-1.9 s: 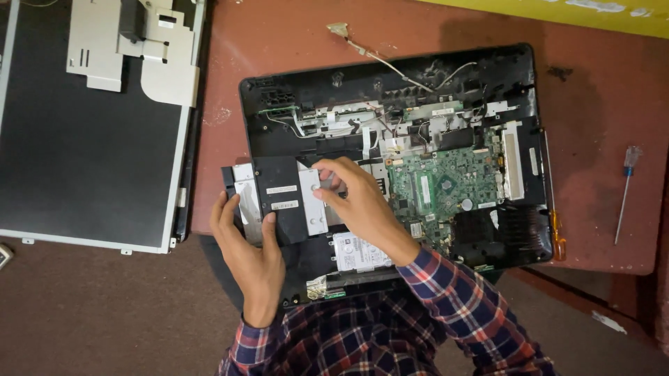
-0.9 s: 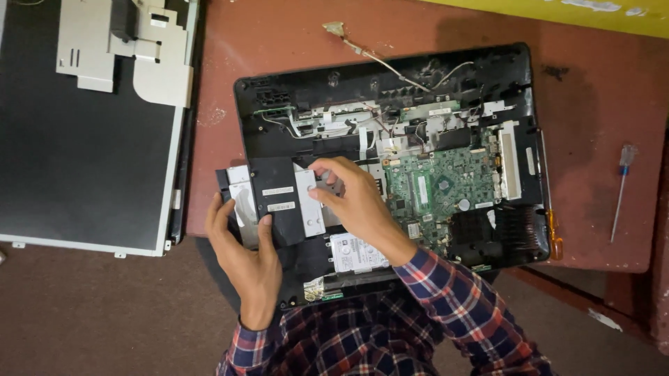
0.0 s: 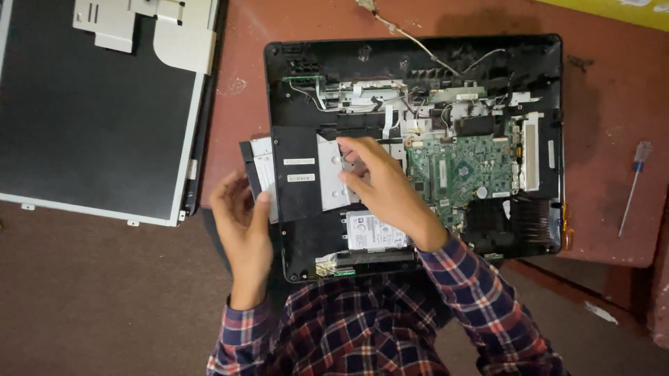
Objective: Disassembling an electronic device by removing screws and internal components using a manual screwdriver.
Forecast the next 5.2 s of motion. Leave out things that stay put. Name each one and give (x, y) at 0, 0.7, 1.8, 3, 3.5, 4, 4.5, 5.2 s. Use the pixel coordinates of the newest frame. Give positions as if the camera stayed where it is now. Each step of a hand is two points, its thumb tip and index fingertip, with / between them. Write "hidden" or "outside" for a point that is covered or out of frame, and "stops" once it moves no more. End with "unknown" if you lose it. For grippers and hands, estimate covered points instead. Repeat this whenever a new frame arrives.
silver optical drive: (297, 178) (271, 175) (295, 178) (297, 178) (312, 179) (321, 172) (330, 175) (341, 173)
left hand: (269, 195)/(234, 175) (233, 186)/(216, 157) (255, 187)/(241, 159) (286, 185)/(244, 157) (283, 185)/(265, 167) (282, 187)/(270, 168) (278, 191)/(266, 173) (276, 191)/(256, 164)
right hand: (344, 179)/(340, 148) (375, 263)/(363, 259) (374, 253)/(359, 253) (342, 179)/(342, 147) (358, 178)/(356, 150) (403, 164)/(387, 132) (407, 173)/(379, 143) (368, 202)/(373, 138)

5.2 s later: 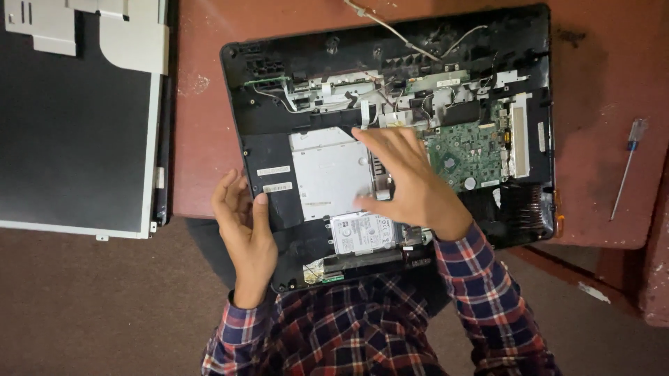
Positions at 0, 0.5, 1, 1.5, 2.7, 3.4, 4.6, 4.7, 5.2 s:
silver optical drive: (323, 174) (325, 172) (327, 174) (336, 173) (342, 170) stops
left hand: (257, 199)/(232, 174) (316, 232)/(275, 191) (307, 237)/(232, 191) (278, 212)/(237, 178) (279, 209)/(239, 179) (278, 210)/(238, 185) (307, 232)/(307, 232) (304, 232)/(305, 234) (302, 236)/(305, 227)
right hand: (354, 203)/(354, 134) (355, 217)/(347, 136) (402, 154)/(379, 124) (406, 154)/(381, 128) (416, 144)/(388, 131) (409, 150)/(380, 136) (400, 213)/(387, 186) (401, 214)/(387, 187) (406, 213)/(388, 187)

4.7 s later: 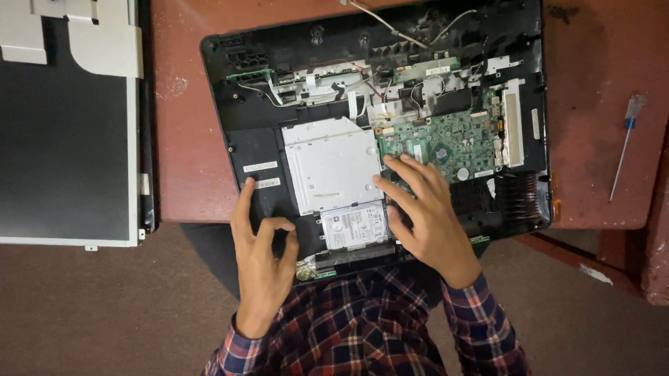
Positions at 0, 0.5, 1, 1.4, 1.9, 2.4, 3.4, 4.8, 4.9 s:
orange-handled screwdriver: (555, 188) (555, 188) (555, 188) (555, 188) (559, 169) outside outside (570, 239) (562, 236)
left hand: (291, 228)/(292, 230) (290, 232)/(292, 224) (295, 225)/(292, 206) (294, 222)/(284, 197) (311, 215)/(278, 214) (566, 155)/(565, 152) (626, 110)/(624, 114) (407, 244)/(389, 241) (407, 243)/(390, 240)
right hand: (390, 207)/(374, 180) (395, 206)/(376, 180) (413, 219)/(406, 194) (601, 208)/(600, 196) (556, 189)/(561, 183) (666, 196)/(667, 188) (668, 205)/outside (624, 248)/(656, 208) (618, 244)/(650, 204)

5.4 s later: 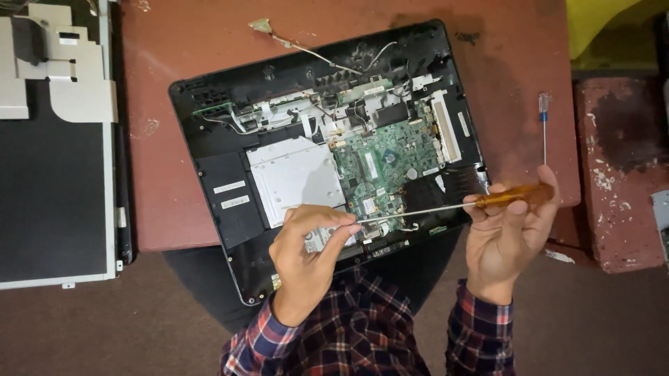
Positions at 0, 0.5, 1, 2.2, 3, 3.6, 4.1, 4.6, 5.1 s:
orange-handled screwdriver: (478, 203) (476, 206) (464, 204) (451, 205) (457, 156) (417, 146) (407, 149) (405, 150) (402, 153)
tiny screw: (358, 221) (359, 223) (355, 225) (356, 225) (353, 179) hidden hidden hidden hidden
left hand: (357, 227)/(337, 223) (359, 229)/(345, 223) (355, 232)/(345, 226) (354, 225)/(353, 220) (361, 208)/(347, 175) (355, 200)/(350, 175) stops
right hand: (520, 202)/(542, 171) (519, 206)/(536, 179) (502, 197)/(512, 174) (483, 202)/(505, 175) (493, 146)/(542, 113) (437, 142)/(490, 81) (424, 149)/(466, 87) (421, 149)/(461, 89) (418, 151)/(455, 92)

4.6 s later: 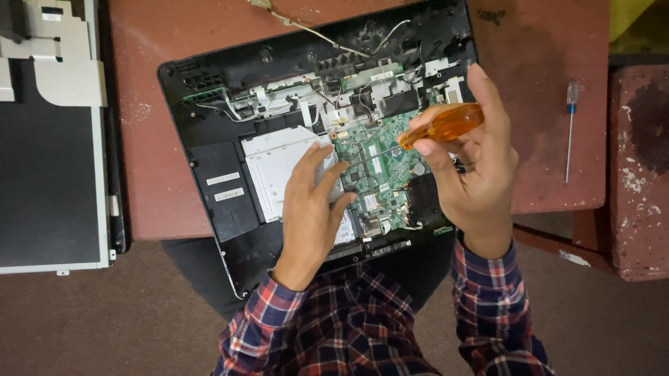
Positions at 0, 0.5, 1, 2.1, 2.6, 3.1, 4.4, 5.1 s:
orange-handled screwdriver: (407, 141) (402, 144) (376, 158) (349, 163) (358, 159) (366, 164) (364, 164) (366, 170)
left hand: (353, 192)/(347, 165) (352, 192)/(346, 165) (352, 192)/(340, 159) (350, 194)/(336, 157) stops
right hand: (424, 141)/(474, 73) (420, 143)/(467, 76) (383, 162)/(398, 115) (365, 171)/(352, 133) (359, 166)/(357, 129) (343, 177)/(366, 141) (352, 173)/(364, 152) (353, 184)/(363, 159)

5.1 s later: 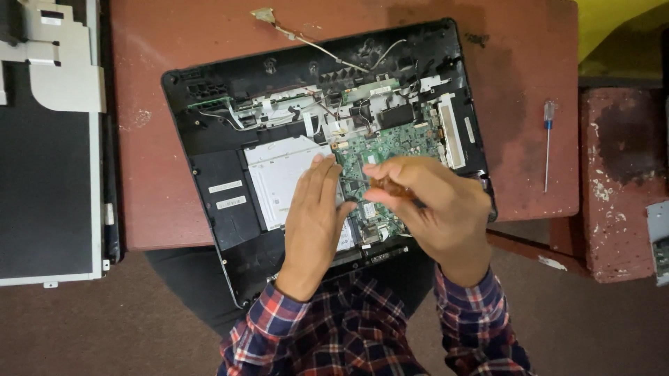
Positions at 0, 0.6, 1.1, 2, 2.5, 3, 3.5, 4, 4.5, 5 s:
orange-handled screwdriver: (377, 183) (381, 192) (373, 185) (374, 172) (377, 178) (372, 180) (366, 173) (361, 173) (360, 184) (371, 173)
left hand: (356, 203)/(339, 167) (362, 201)/(323, 145) (369, 201)/(319, 149) (369, 200)/(318, 151) (369, 202)/(317, 151) (371, 203)/(318, 152) (370, 204)/(316, 151) (370, 204)/(316, 153) (365, 205)/(316, 154) (370, 209)/(317, 155)
right hand: (365, 196)/(374, 172) (370, 210)/(391, 192) (366, 195)/(369, 190) (371, 190)/(376, 156) (354, 180)/(365, 153) (349, 191)/(363, 162) (370, 183)/(362, 153) (375, 185)/(355, 151) (342, 197)/(363, 170) (383, 181)/(375, 143)

